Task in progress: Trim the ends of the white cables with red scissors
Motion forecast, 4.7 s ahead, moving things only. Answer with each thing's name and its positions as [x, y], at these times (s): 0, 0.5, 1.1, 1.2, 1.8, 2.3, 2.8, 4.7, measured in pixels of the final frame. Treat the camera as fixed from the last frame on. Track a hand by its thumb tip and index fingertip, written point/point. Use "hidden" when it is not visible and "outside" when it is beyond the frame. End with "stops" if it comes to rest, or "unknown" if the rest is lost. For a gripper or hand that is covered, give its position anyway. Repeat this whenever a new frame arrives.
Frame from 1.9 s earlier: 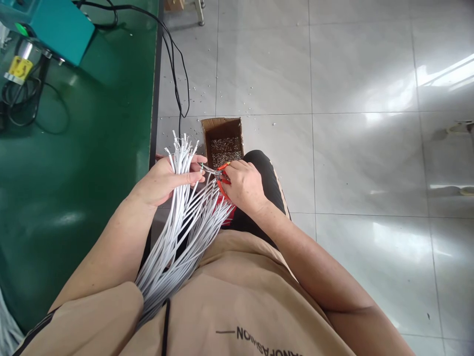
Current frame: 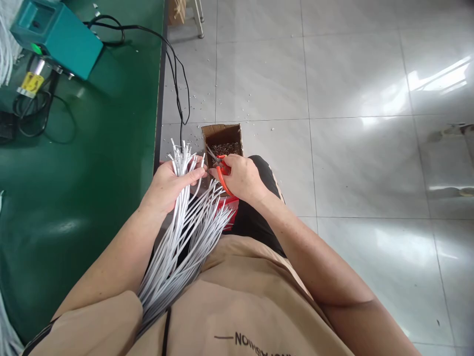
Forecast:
red-handled scissors: [220, 168] [217, 170] [225, 158] [224, 159] [227, 161] [221, 165] [230, 161] [228, 163]
right hand: [213, 168]/[222, 174] [217, 173]/[223, 174] [207, 158]/[205, 162] [205, 161]/[202, 163] [207, 159]/[215, 170] [216, 164]/[221, 174] [209, 159]/[209, 167] [209, 166]/[208, 168]

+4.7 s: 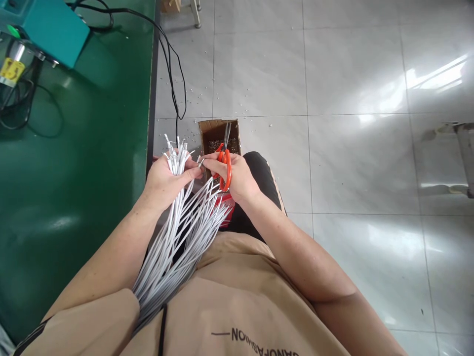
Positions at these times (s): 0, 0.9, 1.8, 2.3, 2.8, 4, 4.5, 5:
red-handled scissors: [224, 159] [232, 155] [214, 172] [214, 171] [224, 157] [216, 157] [221, 161] [223, 157]
left hand: [204, 169]/[191, 162] [203, 170]/[201, 160] [204, 171]/[193, 164] [205, 168]/[192, 164] [204, 170]/[192, 165] [194, 161]/[195, 163] [195, 164]/[193, 162] [204, 166]/[192, 163]
right hand: [205, 162]/[204, 165] [218, 150]/[213, 150] [213, 173]/[219, 178] [213, 172]/[219, 177] [203, 159]/[200, 161] [196, 155]/[200, 159] [205, 159]/[208, 164] [207, 157]/[207, 161]

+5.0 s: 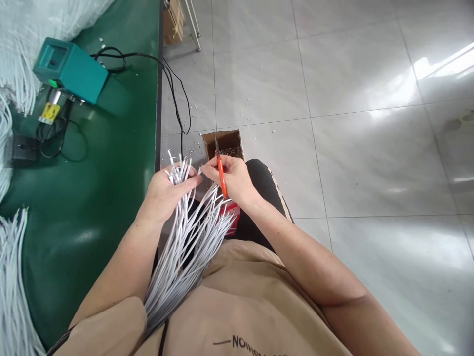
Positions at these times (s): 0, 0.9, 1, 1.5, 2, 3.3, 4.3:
red-handled scissors: [220, 168] [216, 178] [216, 178] [216, 179] [225, 167] [221, 172] [223, 170]
right hand: [205, 169]/[206, 173] [213, 179]/[220, 182] [214, 180]/[221, 183] [212, 182]/[222, 184] [210, 168]/[210, 171] [209, 172]/[210, 179] [208, 170]/[207, 173]

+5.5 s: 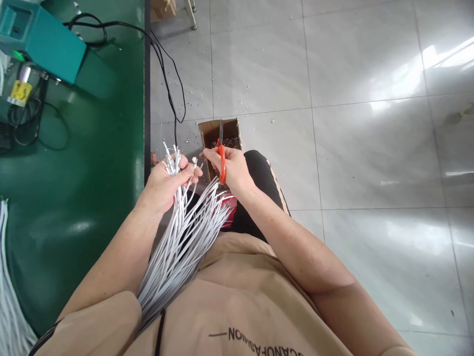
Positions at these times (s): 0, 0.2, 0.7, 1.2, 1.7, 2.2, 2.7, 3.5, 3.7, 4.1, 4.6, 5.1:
red-handled scissors: [221, 155] [218, 158] [215, 159] [217, 162] [220, 154] [217, 158] [212, 167] [217, 156] [219, 154] [220, 154] [227, 150] [211, 160]
left hand: [200, 167]/[183, 169] [200, 167]/[183, 169] [204, 167]/[186, 168] [199, 167]/[184, 168] [199, 168]/[195, 167] [200, 168]/[185, 164] [199, 168]/[184, 165] [198, 166]/[184, 165] [199, 167]/[185, 165] [200, 167]/[183, 164] [194, 162]/[197, 161] [198, 167]/[198, 159]
right hand: [201, 149]/[206, 161] [194, 154]/[197, 167] [192, 159]/[199, 164] [202, 166]/[200, 167] [204, 146]/[205, 156] [193, 155]/[196, 165] [210, 169]/[217, 172] [197, 155]/[197, 159] [198, 158]/[197, 158] [197, 149]/[201, 161] [214, 144]/[209, 143] [197, 161]/[199, 164]

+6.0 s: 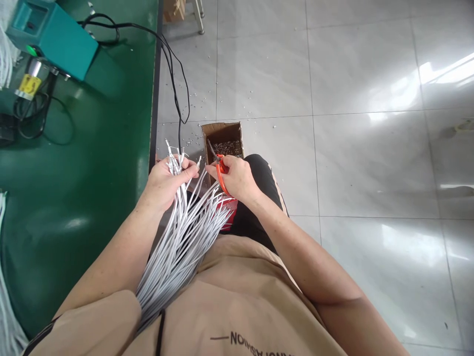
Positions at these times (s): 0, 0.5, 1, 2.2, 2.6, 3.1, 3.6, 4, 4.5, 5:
red-handled scissors: [220, 165] [213, 171] [222, 164] [221, 159] [231, 156] [218, 160] [219, 162] [215, 170] stops
left hand: [202, 168]/[185, 170] [201, 169]/[186, 168] [200, 169]/[187, 169] [205, 173]/[188, 172] [202, 166]/[200, 162] [195, 161]/[192, 159] [204, 169]/[185, 169] stops
right hand: [205, 166]/[217, 176] [211, 174]/[219, 178] [212, 165]/[212, 171] [202, 158]/[202, 161] [213, 152]/[214, 154] [205, 160]/[206, 167] [198, 159]/[205, 166] [210, 173]/[220, 178] [211, 168]/[222, 174] [212, 172]/[220, 175]

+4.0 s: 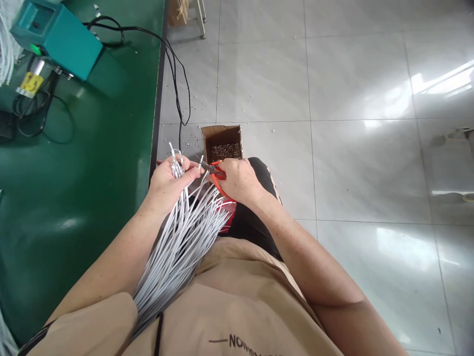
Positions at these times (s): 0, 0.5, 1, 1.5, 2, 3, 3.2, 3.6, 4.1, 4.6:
red-handled scissors: [216, 172] [217, 170] [216, 171] [222, 159] [220, 161] [210, 154] [219, 159] [221, 164] [215, 170] [219, 166]
left hand: [202, 170]/[186, 169] [203, 170]/[186, 168] [203, 170]/[186, 170] [204, 170]/[187, 169] [204, 171]/[185, 172] [205, 182]/[202, 153] [199, 178]/[199, 161] [203, 170]/[183, 168] stops
right hand: [210, 174]/[221, 180] [212, 170]/[222, 177] [212, 174]/[220, 177] [207, 162]/[202, 161] [195, 157]/[204, 169] [197, 154]/[202, 163] [198, 161]/[203, 165] [203, 161]/[208, 171] [212, 171]/[219, 177] [212, 169]/[216, 174]

